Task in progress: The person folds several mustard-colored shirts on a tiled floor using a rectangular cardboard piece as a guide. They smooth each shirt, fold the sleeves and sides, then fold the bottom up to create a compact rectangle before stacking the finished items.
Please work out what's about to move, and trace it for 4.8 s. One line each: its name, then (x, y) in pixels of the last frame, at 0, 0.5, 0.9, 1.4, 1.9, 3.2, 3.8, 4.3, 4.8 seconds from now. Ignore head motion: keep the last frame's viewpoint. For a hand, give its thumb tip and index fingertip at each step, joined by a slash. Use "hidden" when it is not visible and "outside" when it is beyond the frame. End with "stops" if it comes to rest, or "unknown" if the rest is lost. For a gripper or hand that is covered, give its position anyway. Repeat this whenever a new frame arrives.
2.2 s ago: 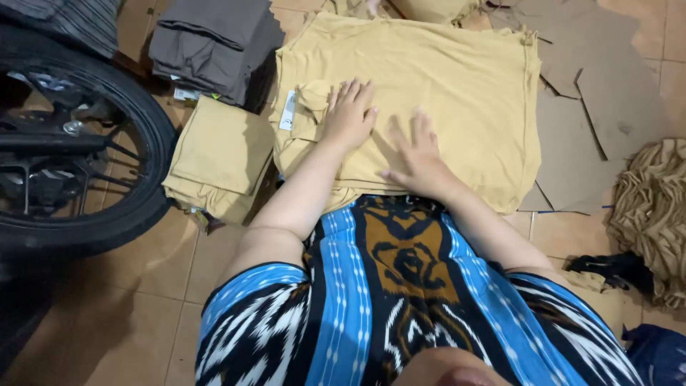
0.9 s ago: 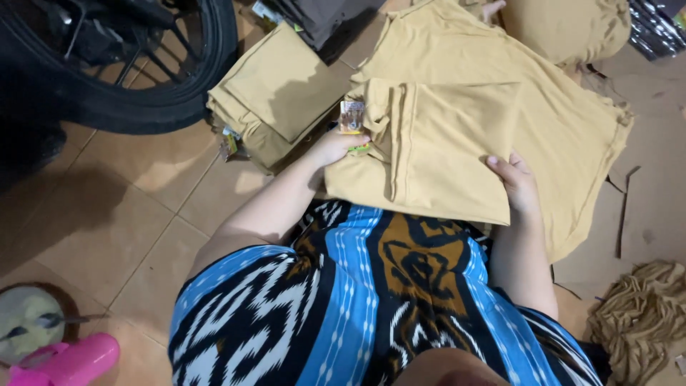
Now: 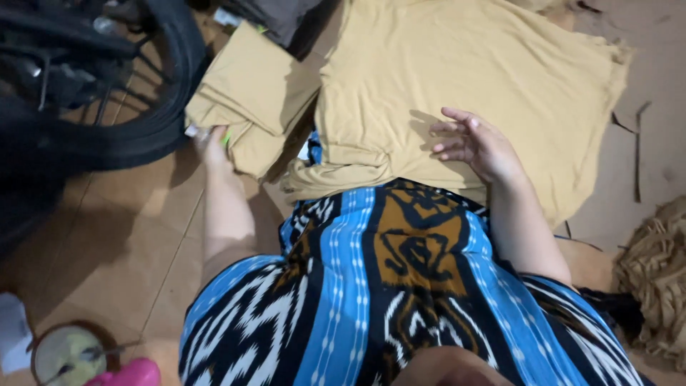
mustard shirt: (253, 99) (254, 85) stops
mustard shirt: (450, 91) (466, 102) (470, 106) (473, 104) (473, 103) (463, 100) (463, 100) (463, 100) (451, 94)
left hand: (222, 113)/(206, 113) (327, 100)/(313, 123) (308, 86)/(309, 103) (328, 112)/(313, 82) (328, 133)/(320, 122) (388, 65)/(375, 32) (388, 62)/(378, 29) (386, 67)/(375, 36) (328, 57)/(318, 50)
right hand: (472, 121)/(444, 110) (608, 175)/(590, 186) (553, 219)/(548, 226) (576, 211)/(572, 228) (538, 223)/(563, 241) (590, 122)/(600, 119) (567, 182)/(574, 186) (571, 177)/(583, 182) outside

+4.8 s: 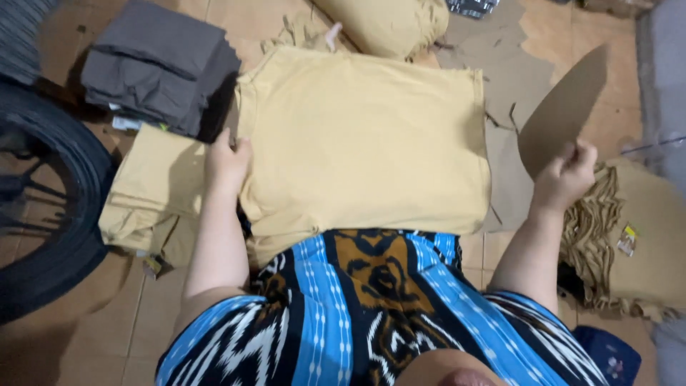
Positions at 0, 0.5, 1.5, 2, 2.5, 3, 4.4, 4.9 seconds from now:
mustard shirt: (362, 145) (371, 149) (378, 144) (376, 144) (371, 148) (370, 141) (373, 144) (367, 141)
rectangular cardboard piece: (561, 113) (361, 139) (357, 124) stops
left hand: (243, 139)/(233, 134) (249, 154)/(245, 164) (313, 165)/(308, 162) (314, 118)/(300, 91) (264, 181)/(254, 164) (279, 223)/(274, 224) (253, 257)/(245, 264) (215, 287)/(238, 268)
right hand: (576, 147)/(571, 147) (367, 197)/(357, 172) (376, 174)/(374, 166) (376, 173)/(369, 165) (367, 187)/(375, 190) (355, 212)/(352, 182) (362, 212)/(350, 184) (473, 208)/(458, 189)

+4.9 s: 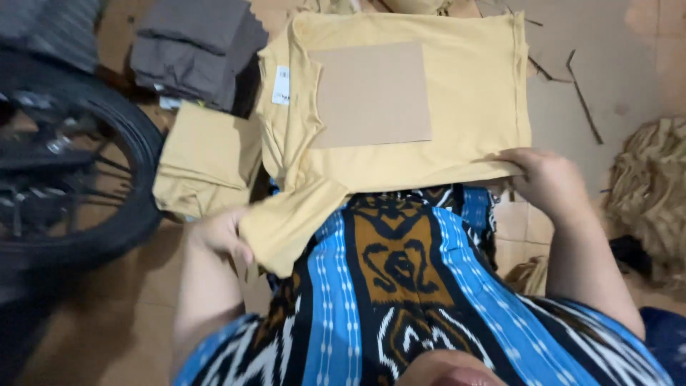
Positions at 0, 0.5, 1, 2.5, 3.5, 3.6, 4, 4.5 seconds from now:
mustard shirt: (394, 107) (384, 110) (399, 95) (379, 112) (401, 111) (400, 115) (409, 110) (403, 109)
left hand: (247, 264)/(268, 246) (345, 130)/(340, 84) (331, 139)/(344, 113) (318, 111)/(290, 71) (305, 116)/(302, 101) (301, 121)/(303, 114) (291, 136)/(305, 137) (378, 103)/(394, 95)
right hand: (517, 176)/(499, 155) (521, 111)/(516, 113) (535, 100)/(535, 106) outside unknown

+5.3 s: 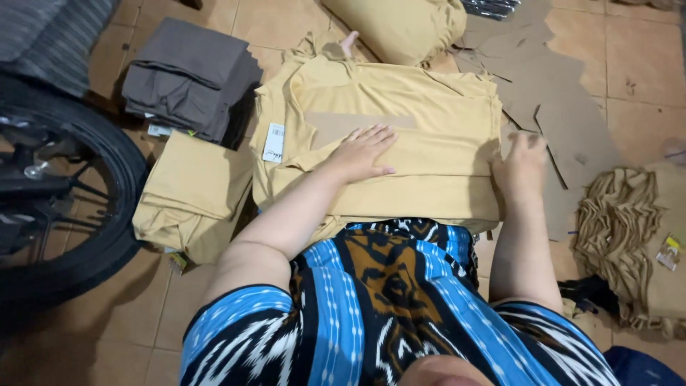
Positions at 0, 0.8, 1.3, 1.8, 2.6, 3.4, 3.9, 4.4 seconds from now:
mustard shirt: (384, 145) (377, 151) (378, 144) (391, 144) (393, 142) (386, 140) (396, 137) (391, 145)
left hand: (396, 172)/(395, 137) (394, 172)/(395, 137) (314, 82)/(318, 70) (307, 80)/(302, 77) (323, 76)/(310, 72) (306, 132)/(299, 134) (303, 150)/(299, 153) (302, 151)/(297, 156)
right hand: (491, 156)/(510, 136) (473, 154)/(495, 139) (395, 116)/(400, 118) (391, 119)/(397, 115) (397, 116)/(395, 115) (396, 125)/(390, 107) (492, 127)/(490, 124) (487, 124)/(489, 95)

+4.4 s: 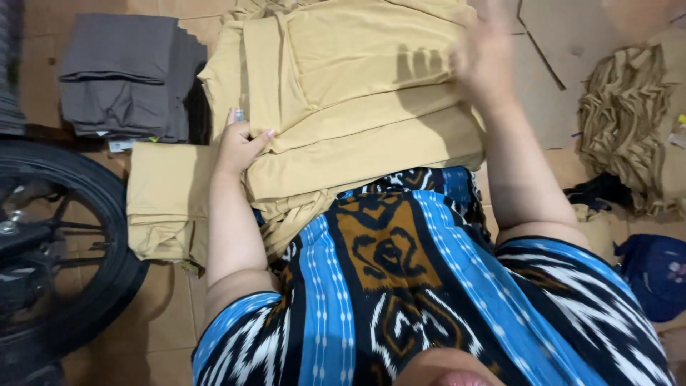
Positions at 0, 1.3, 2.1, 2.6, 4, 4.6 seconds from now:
mustard shirt: (364, 99) (348, 122) (366, 133) (362, 128) (364, 128) (380, 139)
left hand: (271, 132)/(268, 138) (279, 139)/(278, 127) (260, 135)/(263, 137) (261, 124)/(263, 123) (335, 112)/(329, 80) (378, 147)/(360, 95)
right hand: (463, 49)/(458, 13) (370, 59)/outside (478, 80)/(482, 71) (476, 76)/(480, 83) (457, 79)/(459, 54) (379, 118)/(379, 79)

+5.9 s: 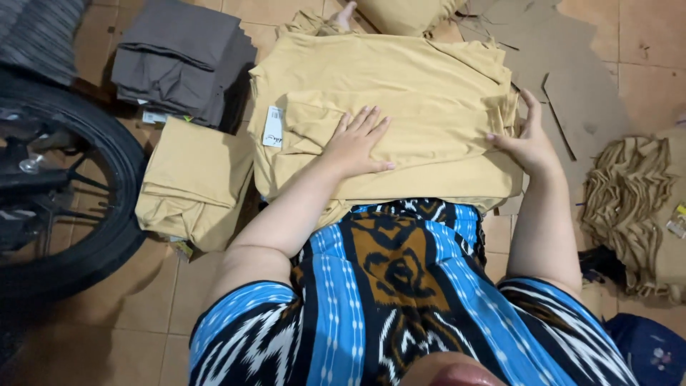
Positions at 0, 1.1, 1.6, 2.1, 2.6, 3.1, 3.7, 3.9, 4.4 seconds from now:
mustard shirt: (391, 145) (351, 144) (353, 143) (353, 143) (353, 143) (352, 140) (373, 122) (382, 141) (312, 138)
left hand: (394, 166)/(388, 116) (333, 128)/(323, 108) (383, 131)/(377, 104) (377, 132)/(366, 99) (382, 145)/(375, 111) (395, 188)/(406, 158) (353, 159)/(376, 161) (326, 155)/(345, 153) (246, 201)/(253, 192)
right hand: (489, 136)/(521, 91) (371, 153)/(388, 119) (375, 154)/(389, 123) (380, 114)/(401, 87) (374, 184)/(381, 144) (424, 128)/(434, 111) (426, 142)/(433, 122) (438, 148)/(441, 127) (418, 128)/(389, 119)

